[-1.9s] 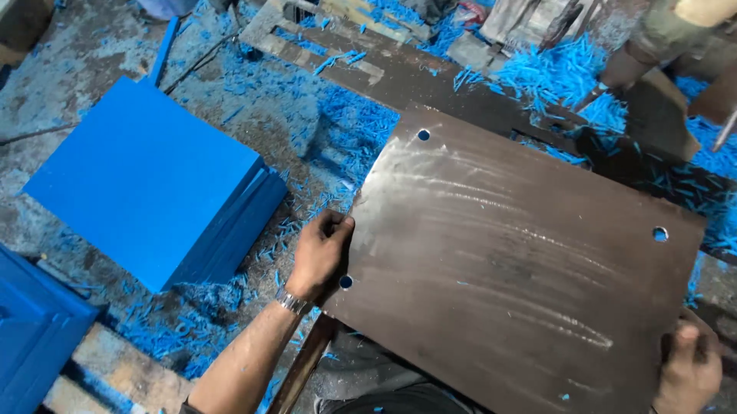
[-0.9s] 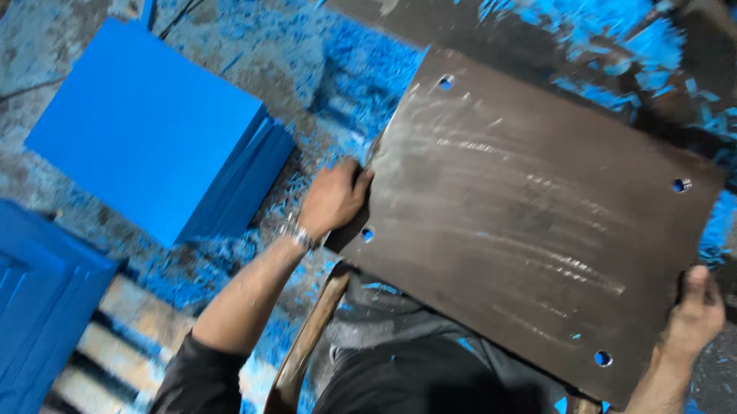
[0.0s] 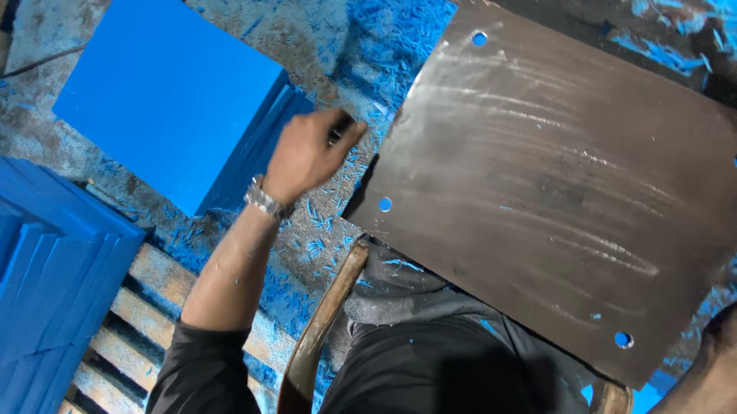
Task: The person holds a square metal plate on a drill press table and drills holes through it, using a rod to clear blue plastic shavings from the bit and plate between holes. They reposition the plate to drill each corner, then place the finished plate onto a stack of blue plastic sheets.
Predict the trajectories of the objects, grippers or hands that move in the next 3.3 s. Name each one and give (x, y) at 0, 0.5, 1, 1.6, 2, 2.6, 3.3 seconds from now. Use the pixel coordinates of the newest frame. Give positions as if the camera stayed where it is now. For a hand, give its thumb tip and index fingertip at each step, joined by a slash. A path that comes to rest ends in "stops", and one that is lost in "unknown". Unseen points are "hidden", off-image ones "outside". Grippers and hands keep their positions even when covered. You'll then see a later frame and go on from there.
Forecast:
square metal plate with four corner holes, backed by a blue plastic sheet: (550, 190) (550, 190) (562, 183) (553, 193) (517, 193) (476, 185) (517, 145)
left hand: (362, 126)/(349, 136) (310, 165)/(310, 143) (400, 132)/(399, 95) (394, 139)/(390, 101) (381, 139)/(356, 142) (335, 165)/(330, 172) (368, 131)/(363, 148)

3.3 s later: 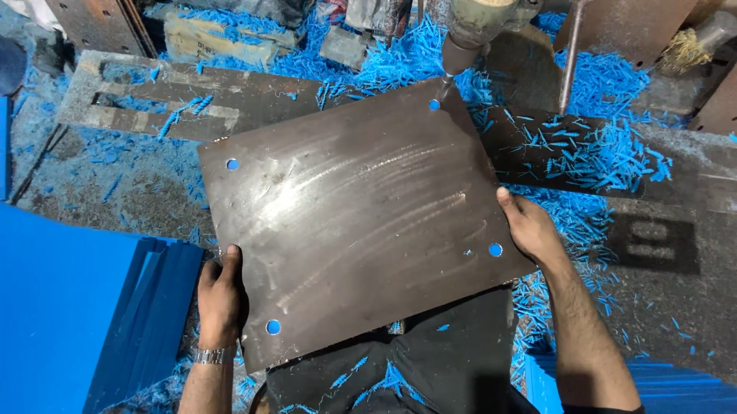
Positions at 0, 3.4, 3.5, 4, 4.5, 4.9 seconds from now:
drill press feed handle with metal spokes and black knob: (571, 55) (650, 56) (650, 57) (632, 83) (619, 91) (614, 93)
left hand: (231, 251)/(237, 264) (433, 148)/(390, 96) stops
right hand: (502, 193)/(503, 208) (699, 101)/(682, 86) (699, 100)/(681, 85) (648, 135)/(654, 124) (624, 148)/(631, 139) (613, 150)/(622, 152)

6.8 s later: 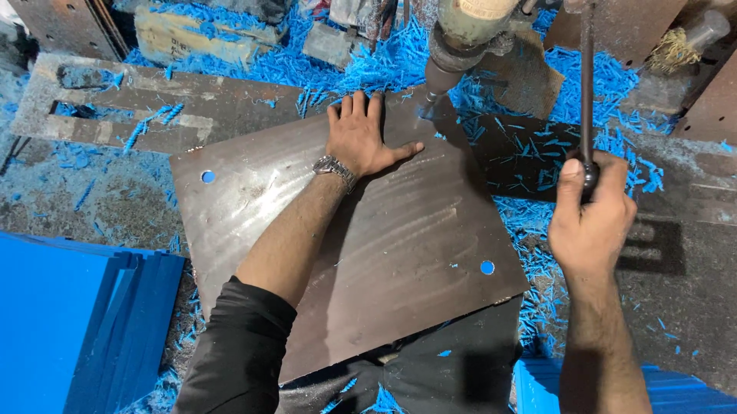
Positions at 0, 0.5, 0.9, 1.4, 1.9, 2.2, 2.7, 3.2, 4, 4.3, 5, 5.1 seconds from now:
drill press feed handle with metal spokes and black knob: (587, 98) (576, 95) (573, 96) (568, 95) (559, 91) (556, 89) (554, 90) (548, 87) (544, 71) (538, 70) (539, 60) (539, 57)
right hand: (572, 165)/(582, 162) (556, 167)/(568, 160) (552, 163)/(564, 158) (539, 161)/(558, 160) (525, 155)/(543, 154) (521, 150)/(548, 147) (518, 151)/(552, 144) (509, 140)/(535, 137) (502, 118)/(530, 118) (503, 110)/(529, 111) (501, 92)/(535, 87) (502, 92)/(538, 88)

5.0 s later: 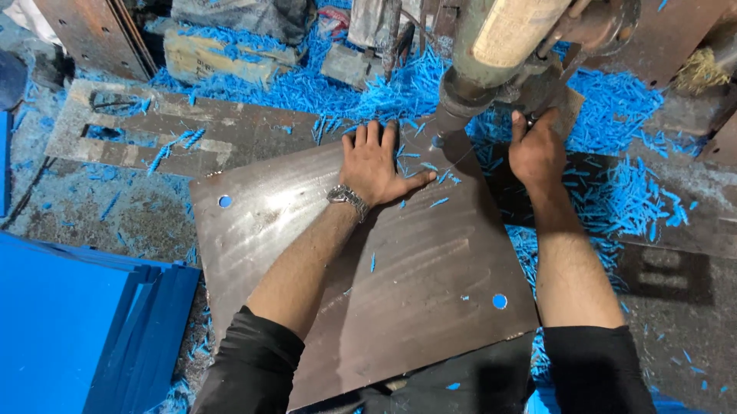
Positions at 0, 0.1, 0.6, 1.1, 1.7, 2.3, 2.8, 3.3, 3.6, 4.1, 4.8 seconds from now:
square metal plate with four corner holes, backed by a blue plastic sheet: (362, 258) (362, 257) (364, 257) (365, 257) (369, 261) (366, 260) (363, 259) (365, 255) (361, 279) (354, 290) (373, 287)
drill press feed handle with metal spokes and black knob: (555, 87) (555, 85) (551, 76) (557, 59) (561, 54) (575, 46) (566, 119) (580, 126) stops
left hand: (431, 178)/(392, 123) (430, 178)/(390, 122) (430, 173)/(392, 121) (430, 177)/(392, 123) (435, 176)/(390, 122) (431, 179)/(393, 125) (433, 177)/(390, 124) (435, 178)/(390, 123) (443, 207)/(403, 149) (568, 321)/(549, 281) outside/(328, 388)
right hand: (516, 117)/(551, 112) (517, 116)/(554, 112) (524, 98)/(558, 90) (528, 83)/(554, 69) (545, 63)/(540, 50) (544, 59)/(544, 57) (529, 179)/(545, 187) unknown

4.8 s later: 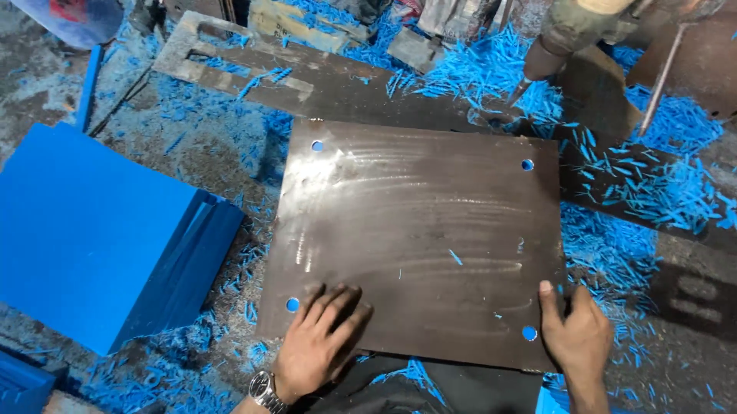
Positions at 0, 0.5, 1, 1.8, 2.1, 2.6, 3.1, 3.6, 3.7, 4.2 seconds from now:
square metal plate with four corner holes, backed by a blue plastic sheet: (415, 238) (348, 215) (338, 219) (360, 288) (392, 273) (422, 233) (421, 214) (418, 236) (417, 235) (422, 231)
left hand: (359, 348)/(371, 305) (220, 251)/(196, 225) (228, 213)/(222, 214) (246, 234)/(246, 229) (296, 203)/(292, 198) (334, 164)/(320, 164) (330, 153)/(318, 154) (332, 170)/(319, 172) stops
right hand: (543, 292)/(568, 310) (408, 362)/(419, 347) (455, 285)/(469, 261) (476, 370)/(474, 366) (496, 366)/(499, 372) (500, 375)/(522, 339) (515, 346)/(532, 304) (523, 364)/(520, 341) (528, 376)/(521, 341) (520, 372)/(525, 332)

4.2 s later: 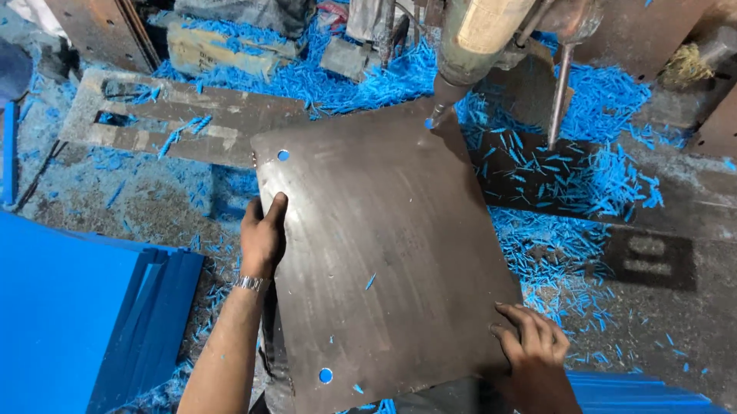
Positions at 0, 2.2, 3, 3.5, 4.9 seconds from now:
drill press feed handle with metal spokes and black knob: (560, 94) hidden (629, 101) (620, 111) (586, 117)
left hand: (281, 199)/(270, 199) (427, 154)/(388, 109) stops

